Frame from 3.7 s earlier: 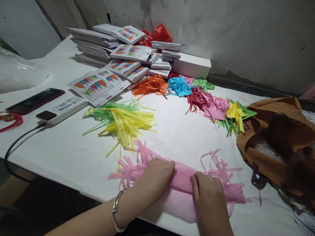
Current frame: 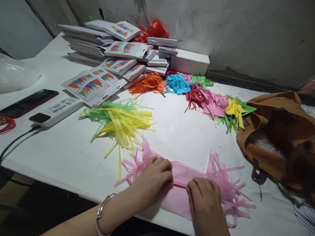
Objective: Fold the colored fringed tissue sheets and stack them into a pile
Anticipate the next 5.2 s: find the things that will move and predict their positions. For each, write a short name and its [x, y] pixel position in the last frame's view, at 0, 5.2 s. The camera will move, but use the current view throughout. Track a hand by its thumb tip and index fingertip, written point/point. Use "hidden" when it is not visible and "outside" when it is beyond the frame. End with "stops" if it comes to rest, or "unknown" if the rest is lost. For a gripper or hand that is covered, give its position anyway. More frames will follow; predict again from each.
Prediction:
pink fringed tissue sheet: [180, 185] [192, 193]
left hand: [171, 180]/[171, 184] [195, 192]/[190, 202]
right hand: [192, 188]/[186, 186] [198, 205]/[193, 211]

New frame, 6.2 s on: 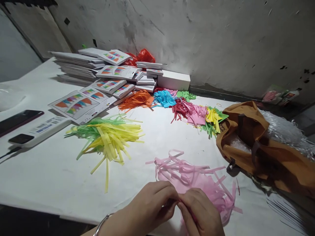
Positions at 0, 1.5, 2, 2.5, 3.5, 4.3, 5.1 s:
pink fringed tissue sheet: [179, 199] [100, 123] [107, 138] stops
pink fringed tissue sheet: [197, 182] [197, 182] [198, 184] [186, 178] [167, 187] stops
left hand: [169, 200]/[175, 205] [64, 106]/[71, 112] [185, 193]/[187, 182] [167, 190]/[171, 171] [152, 204]/[160, 207] [155, 181]/[152, 192] [156, 185]/[154, 193]
right hand: [182, 204]/[174, 203] [181, 208]/[182, 193] [202, 207]/[196, 198] [172, 220]/[176, 196] unknown

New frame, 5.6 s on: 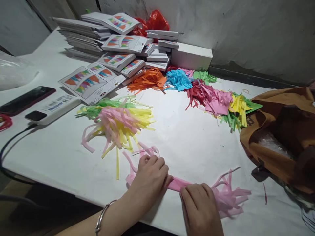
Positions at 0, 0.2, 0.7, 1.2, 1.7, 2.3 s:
pink fringed tissue sheet: [178, 185] [180, 188] [179, 190] [175, 187] [174, 191] [181, 190]
left hand: [169, 174]/[165, 178] [173, 184]/[173, 185] [167, 182]/[166, 190] [167, 178]/[167, 185] [170, 184]/[169, 193] [173, 186]/[172, 191]
right hand: [188, 194]/[182, 191] [184, 194]/[180, 192] [199, 196]/[195, 198] [187, 195]/[180, 194] [188, 194]/[179, 194] [196, 195]/[187, 193]

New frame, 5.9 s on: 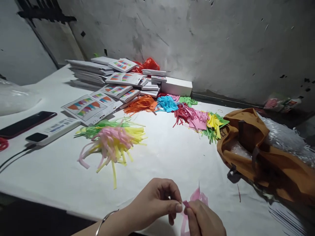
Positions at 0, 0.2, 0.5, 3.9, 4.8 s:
pink fringed tissue sheet: [188, 207] [179, 204] [173, 206] [107, 118] [107, 118]
left hand: [185, 211]/[179, 206] [178, 208]/[172, 205] [174, 212]/[168, 208] [180, 112]/[180, 113] [176, 117]/[178, 116]

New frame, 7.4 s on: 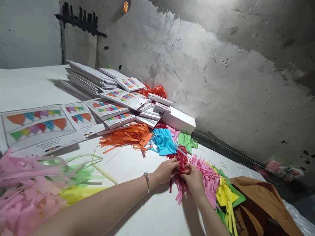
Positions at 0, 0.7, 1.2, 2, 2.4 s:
red fringed tissue stack: [181, 163] [181, 161] [182, 161] [188, 157] [178, 137]
left hand: [176, 171]/[179, 172] [179, 171]/[180, 173] [184, 174]/[183, 175] [185, 145]/[184, 143] [191, 131]/[189, 129]
right hand: [181, 171]/[182, 169] [185, 166]/[185, 167] unknown

